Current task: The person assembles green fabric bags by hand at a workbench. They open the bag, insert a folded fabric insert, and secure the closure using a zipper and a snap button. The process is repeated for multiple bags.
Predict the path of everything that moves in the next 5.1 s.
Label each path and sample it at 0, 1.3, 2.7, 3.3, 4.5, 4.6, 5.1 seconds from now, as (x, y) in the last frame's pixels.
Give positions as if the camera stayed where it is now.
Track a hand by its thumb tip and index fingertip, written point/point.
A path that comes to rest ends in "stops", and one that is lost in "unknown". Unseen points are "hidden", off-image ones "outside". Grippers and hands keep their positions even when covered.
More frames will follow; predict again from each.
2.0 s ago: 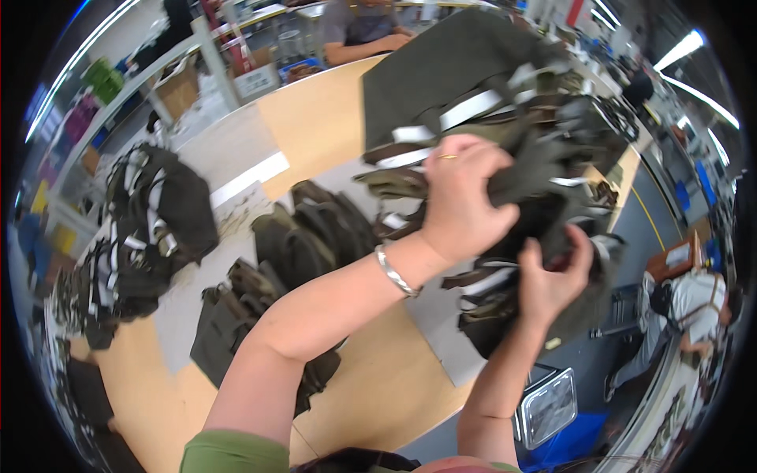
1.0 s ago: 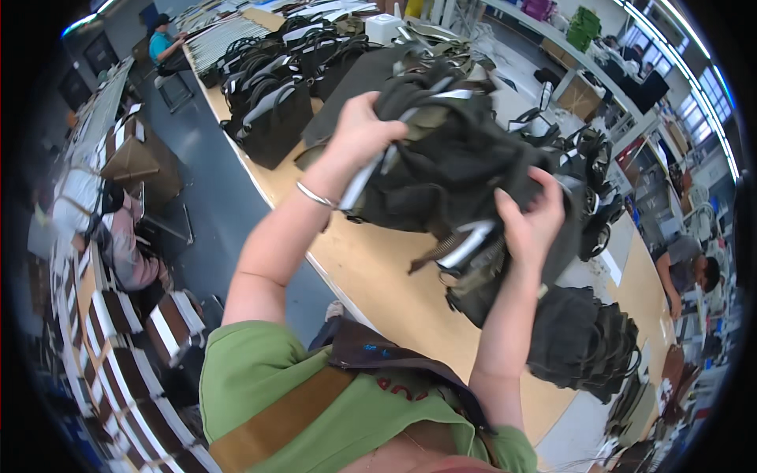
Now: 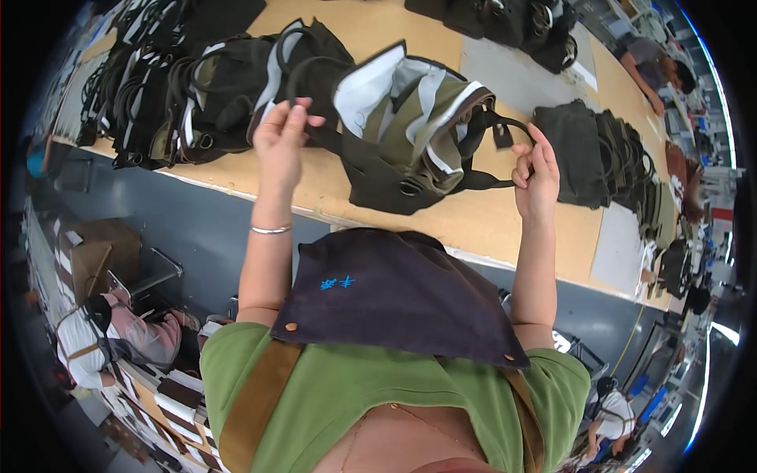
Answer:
dark green bag with olive lining: (408, 136) (405, 139) (408, 147) (410, 167) stops
left hand: (305, 109)/(310, 106) (410, 178)/(401, 176) (413, 208)/(408, 204) (425, 180)/(423, 173) (426, 171)/(414, 167) stops
right hand: (531, 145)/(524, 127) (435, 138)/(437, 133) (421, 160)/(415, 156) (444, 151)/(435, 146) (444, 150)/(432, 153) stops

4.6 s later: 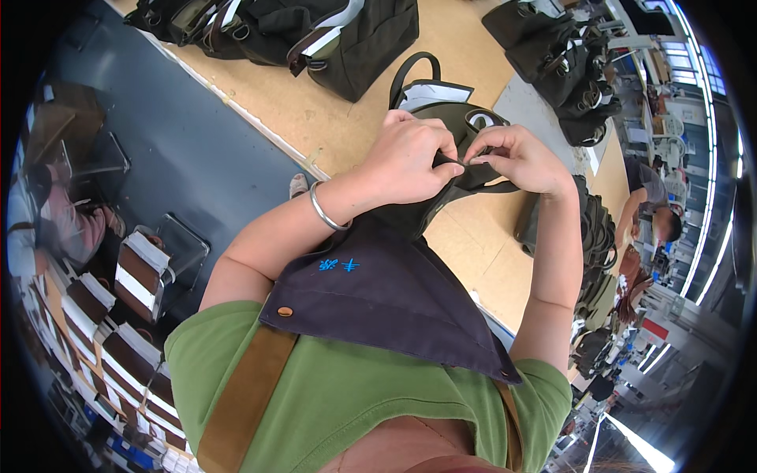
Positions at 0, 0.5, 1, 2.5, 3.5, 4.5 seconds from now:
left hand: (454, 173)/(446, 164) (456, 171)/(444, 164) (459, 174)/(446, 167) (465, 162)/(464, 141) (464, 147)/(452, 145) (467, 163)/(457, 145)
right hand: (478, 163)/(466, 161) (477, 164)/(466, 162) (478, 180)/(472, 171) (486, 136)/(479, 135) (482, 144)/(475, 139) (480, 147)/(478, 143)

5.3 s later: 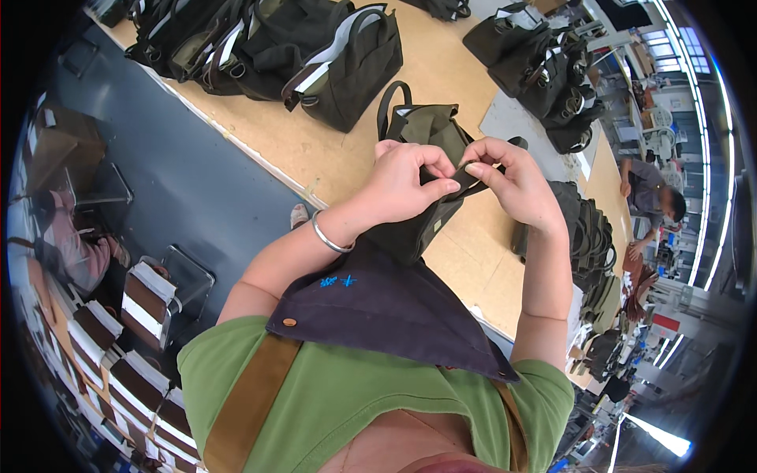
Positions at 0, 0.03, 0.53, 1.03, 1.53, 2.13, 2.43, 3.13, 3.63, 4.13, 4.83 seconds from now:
dark green bag with olive lining: (426, 183) (426, 184) (424, 184) (418, 183) (435, 172) (444, 173) (442, 171) (463, 191) (457, 205) stops
left hand: (454, 189)/(445, 179) (454, 189)/(444, 179) (457, 177)/(447, 171) (436, 169)/(432, 166) (397, 156)/(400, 145) (413, 200)/(426, 184) (415, 183)/(420, 178) (448, 197)/(446, 191) (443, 197)/(453, 179) stops
right hand: (470, 167)/(468, 164) (469, 167)/(467, 164) (463, 166)/(463, 159) (450, 164)/(452, 157) (486, 198)/(489, 191) (477, 223)/(481, 213) (436, 210)/(443, 204) (459, 208)/(457, 200) (466, 205)/(463, 198) (470, 211)/(463, 202) (467, 214)/(461, 207)

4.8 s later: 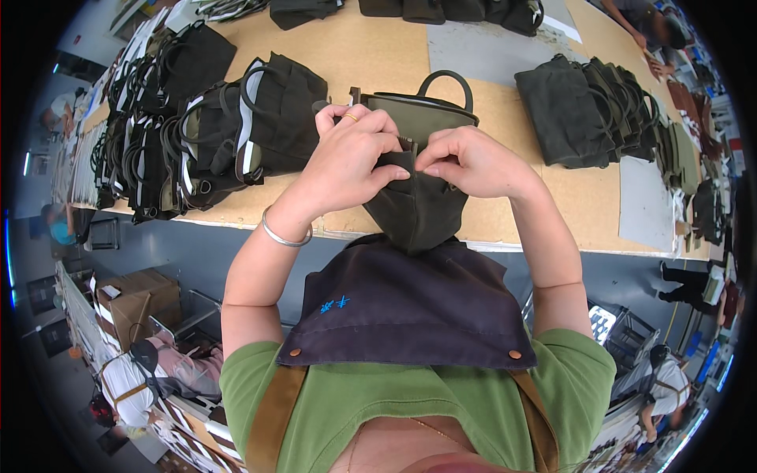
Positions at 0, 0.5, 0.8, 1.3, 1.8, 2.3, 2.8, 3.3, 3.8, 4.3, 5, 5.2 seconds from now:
dark green bag with olive lining: (416, 169) (417, 166) (417, 167) (415, 165) (413, 166) (413, 168) (420, 167) (426, 169) (410, 174) (407, 175) (407, 174) (410, 139)
left hand: (397, 176)/(392, 158) (399, 174)/(392, 159) (403, 162)/(394, 154) (407, 157)/(392, 155) (408, 154)/(394, 154) (404, 158)/(402, 150) (397, 162)/(402, 157) (408, 173)/(408, 167) (370, 166)/(370, 156) (402, 174)/(403, 170) (401, 182)/(402, 183) (401, 213)/(409, 206)
right hand: (431, 172)/(419, 170) (420, 179)/(423, 178) (425, 163)/(433, 171) (428, 162)/(435, 168) (430, 165)/(434, 169) (429, 172)/(433, 176) (417, 186)/(426, 182) (423, 196)/(434, 179) (435, 189)/(438, 164) (442, 172)/(439, 165) (431, 177)/(425, 174) (442, 208)/(433, 204)

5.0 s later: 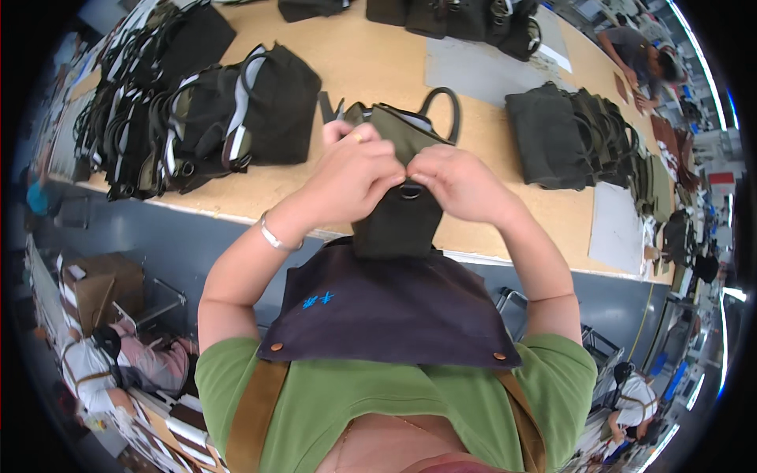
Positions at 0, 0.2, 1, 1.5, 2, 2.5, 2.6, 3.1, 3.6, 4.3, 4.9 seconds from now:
dark green bag with olive lining: (400, 177) (406, 144) (399, 157) (403, 149) (406, 146) (406, 147) (406, 147) (403, 146) (401, 147) (391, 157) (385, 185)
left hand: (393, 184)/(394, 185) (389, 215)/(398, 209) (377, 153)/(374, 123) (345, 142)/(346, 132) (372, 182)/(390, 181) (377, 138)/(382, 139) (377, 146)/(382, 148) (411, 136)/(387, 133) (375, 143)/(371, 138) (405, 189)/(407, 183) (399, 181)/(390, 173)
right hand: (422, 183)/(417, 179) (429, 214)/(421, 209) (437, 152)/(431, 156) (461, 169)/(451, 164) (427, 173)/(427, 166) (430, 167)/(431, 161) (432, 166)/(431, 162) (423, 178)/(430, 174) (417, 180)/(425, 177) (410, 159)/(411, 162) (415, 163)/(405, 162)

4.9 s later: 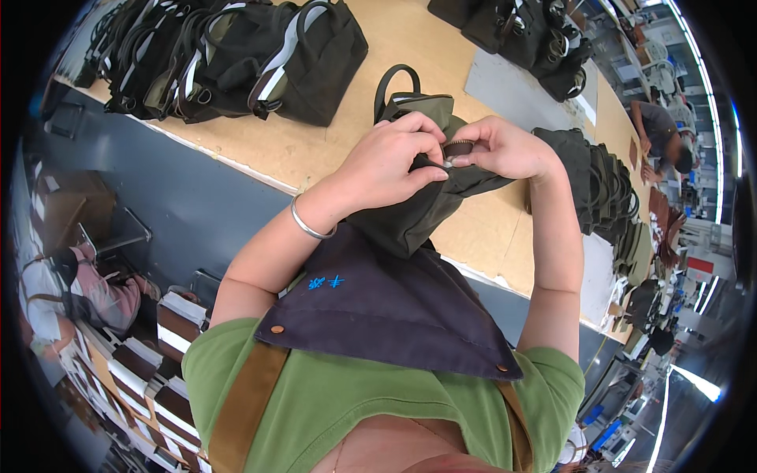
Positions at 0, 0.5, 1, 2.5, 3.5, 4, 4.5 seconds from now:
left hand: (436, 177)/(431, 165) (439, 176)/(434, 165) (443, 175)/(432, 165) (441, 179)/(429, 171) (444, 183)/(433, 177) (423, 190)/(412, 175) (430, 176)/(431, 153)
right hand: (455, 164)/(445, 160) (470, 161)/(445, 155) (477, 161)/(447, 160) (463, 179)/(452, 169) (459, 167)/(455, 174) (458, 185)/(450, 177) (454, 176)/(457, 154)

